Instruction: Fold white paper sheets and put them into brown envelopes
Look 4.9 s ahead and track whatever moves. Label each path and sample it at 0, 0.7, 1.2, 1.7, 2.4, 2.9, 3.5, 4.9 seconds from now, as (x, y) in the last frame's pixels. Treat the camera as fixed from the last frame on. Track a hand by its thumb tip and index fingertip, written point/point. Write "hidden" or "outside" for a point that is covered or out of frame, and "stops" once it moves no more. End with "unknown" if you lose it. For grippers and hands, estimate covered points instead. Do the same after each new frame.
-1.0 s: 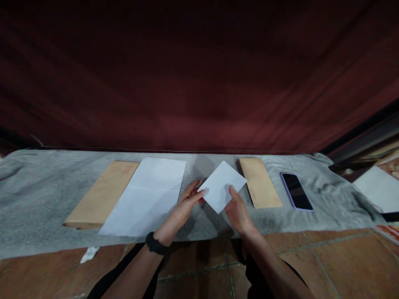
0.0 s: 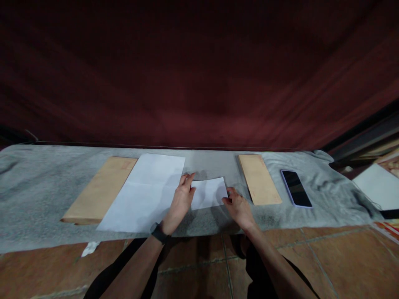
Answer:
left hand: (192, 189)/(196, 173) (207, 206)/(209, 188) (203, 200)/(198, 184) (203, 201)/(197, 184) (202, 206)/(201, 189) (208, 211)/(210, 193) (201, 204)/(197, 188) (117, 182)/(98, 179)
right hand: (225, 199)/(225, 191) (204, 203)/(202, 187) (211, 198)/(213, 183) (224, 192)/(224, 182) (228, 200)/(224, 193) (206, 205)/(205, 188) (217, 200)/(219, 185) (213, 198)/(216, 183)

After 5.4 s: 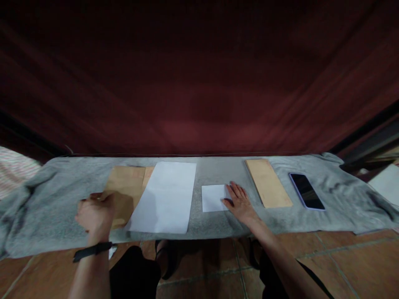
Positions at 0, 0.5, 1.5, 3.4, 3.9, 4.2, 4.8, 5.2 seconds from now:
brown envelope: (147, 181) (170, 168) (210, 178) (216, 211) (216, 214) (212, 209) (188, 192) (186, 193)
right hand: (224, 200)/(227, 186) (217, 194)/(212, 185) (224, 189)/(222, 190) unknown

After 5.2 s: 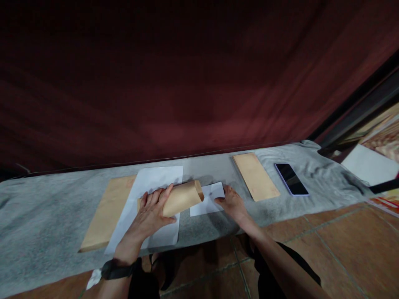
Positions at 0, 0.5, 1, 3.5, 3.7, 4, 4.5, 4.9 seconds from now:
small folded white paper: (209, 199) (221, 179) (217, 186) hidden hidden hidden hidden hidden
brown envelope: (172, 201) (171, 199) (171, 196) (191, 205) (190, 205) (189, 203) (205, 177) (203, 181)
left hand: (171, 214)/(171, 186) (171, 212)/(169, 184) (171, 206)/(167, 180) (196, 216)/(203, 188) (197, 216)/(203, 189) (199, 213)/(204, 188) (199, 196)/(193, 195) (208, 202)/(204, 197)
right hand: (218, 199)/(221, 193) (233, 179)/(235, 180) (228, 187)/(229, 187) unknown

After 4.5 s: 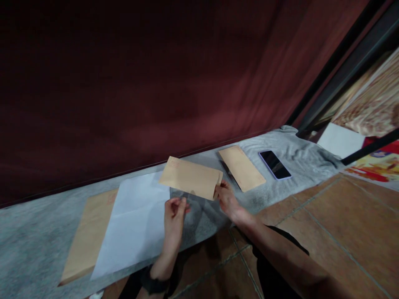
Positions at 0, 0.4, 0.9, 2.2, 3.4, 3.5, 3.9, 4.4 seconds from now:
brown envelope: (191, 178) (190, 183) (192, 193) stops
left hand: (186, 199)/(182, 198) (197, 203)/(193, 199) (185, 209)/(183, 208) (202, 224)/(203, 207) (190, 218)/(195, 205) (200, 222)/(203, 207) (201, 231)/(194, 215) (190, 216)/(180, 206)
right hand: (211, 185)/(211, 182) (209, 194)/(207, 188) (204, 213)/(198, 199) (211, 219)/(200, 208) (211, 232)/(207, 210) (211, 231)/(207, 210) (212, 230)/(207, 209) (203, 222)/(203, 208)

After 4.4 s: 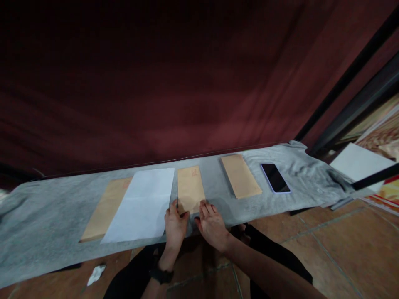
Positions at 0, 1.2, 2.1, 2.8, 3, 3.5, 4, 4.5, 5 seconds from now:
brown envelope: (191, 189) (190, 189) (191, 193) (190, 190) (190, 190) (191, 192) (190, 189) (214, 172) (241, 174)
left hand: (185, 212)/(178, 201) (191, 208)/(187, 211) (198, 180)/(200, 172) (202, 215)/(204, 199) (203, 223)/(204, 204) (206, 234)/(205, 210) (204, 229)/(202, 206) (195, 212)/(194, 194) (200, 214)/(200, 198)
right hand: (195, 219)/(198, 206) (203, 206)/(197, 209) (197, 222)/(196, 203) (207, 205)/(201, 206) (207, 205)/(202, 208) (210, 204)/(208, 200) (208, 203)/(207, 203) (231, 177)/(231, 173) (257, 181)/(256, 179)

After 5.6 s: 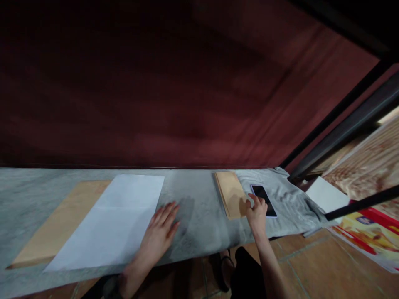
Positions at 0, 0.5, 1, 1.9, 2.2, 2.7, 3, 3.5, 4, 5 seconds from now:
large white paper sheet: (116, 218) (116, 218) (124, 218) (175, 208) (174, 210) (175, 213) stops
left hand: (177, 223)/(179, 207) (107, 216)/(92, 209) (112, 215)/(112, 206) unknown
right hand: (248, 201)/(248, 196) (167, 227)/(167, 224) (152, 230)/(156, 233) (201, 212)/(197, 211) (171, 226)/(171, 212) (176, 227)/(174, 209) (185, 220)/(189, 203) (198, 214)/(203, 201) (175, 195)/(176, 186) (187, 190)/(189, 181)

